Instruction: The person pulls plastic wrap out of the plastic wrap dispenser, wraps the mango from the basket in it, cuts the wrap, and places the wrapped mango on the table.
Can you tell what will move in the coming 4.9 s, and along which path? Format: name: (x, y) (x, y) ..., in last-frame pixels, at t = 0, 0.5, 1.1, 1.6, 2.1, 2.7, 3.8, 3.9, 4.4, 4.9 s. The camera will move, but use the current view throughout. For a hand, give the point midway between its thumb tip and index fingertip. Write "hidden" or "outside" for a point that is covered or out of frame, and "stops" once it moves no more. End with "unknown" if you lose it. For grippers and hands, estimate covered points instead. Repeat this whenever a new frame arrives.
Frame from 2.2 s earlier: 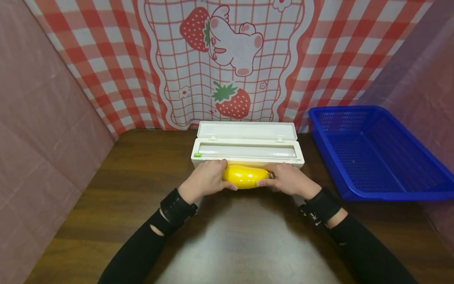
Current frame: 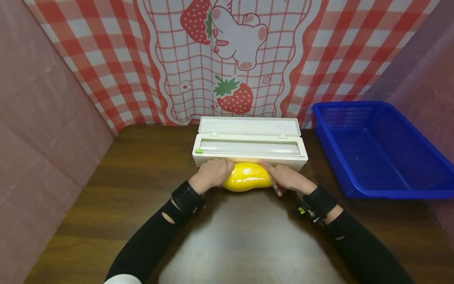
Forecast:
yellow mango in clear plastic wrap: (248, 177) (245, 178) (248, 180) (248, 180) (247, 179) (251, 186) stops
left hand: (232, 171) (234, 167) (234, 167) (230, 166) (215, 152) (213, 152) stops
right hand: (272, 175) (274, 174) (250, 178) (251, 178) (247, 173) (222, 158) (203, 163) (204, 163) (213, 164) (220, 164)

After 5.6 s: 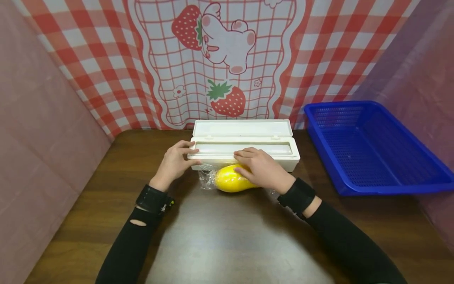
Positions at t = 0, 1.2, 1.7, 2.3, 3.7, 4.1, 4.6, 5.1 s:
yellow mango in clear plastic wrap: (238, 179) (238, 179) (238, 179) (238, 179) (238, 193) (238, 193) (237, 189) (242, 191)
left hand: (205, 156) (204, 156) (205, 156) (206, 161) (215, 198) (221, 200) (235, 187) (244, 189)
right hand: (238, 164) (283, 161) (293, 158) (283, 161) (276, 190) (272, 194) (268, 194) (256, 187)

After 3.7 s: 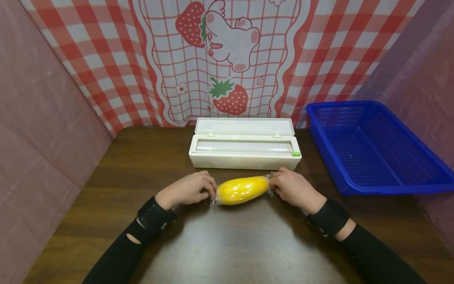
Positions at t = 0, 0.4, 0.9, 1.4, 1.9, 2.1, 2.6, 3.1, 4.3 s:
yellow mango in clear plastic wrap: (242, 190) (242, 190) (243, 185) (247, 187) (246, 173) (246, 167) (244, 170) (243, 174) (244, 197)
left hand: (216, 196) (223, 198) (237, 185) (246, 187) (247, 173) (245, 166) (231, 158) (226, 161) (233, 186)
right hand: (277, 189) (274, 193) (270, 193) (257, 186) (256, 175) (257, 169) (262, 159) (268, 160) (260, 189)

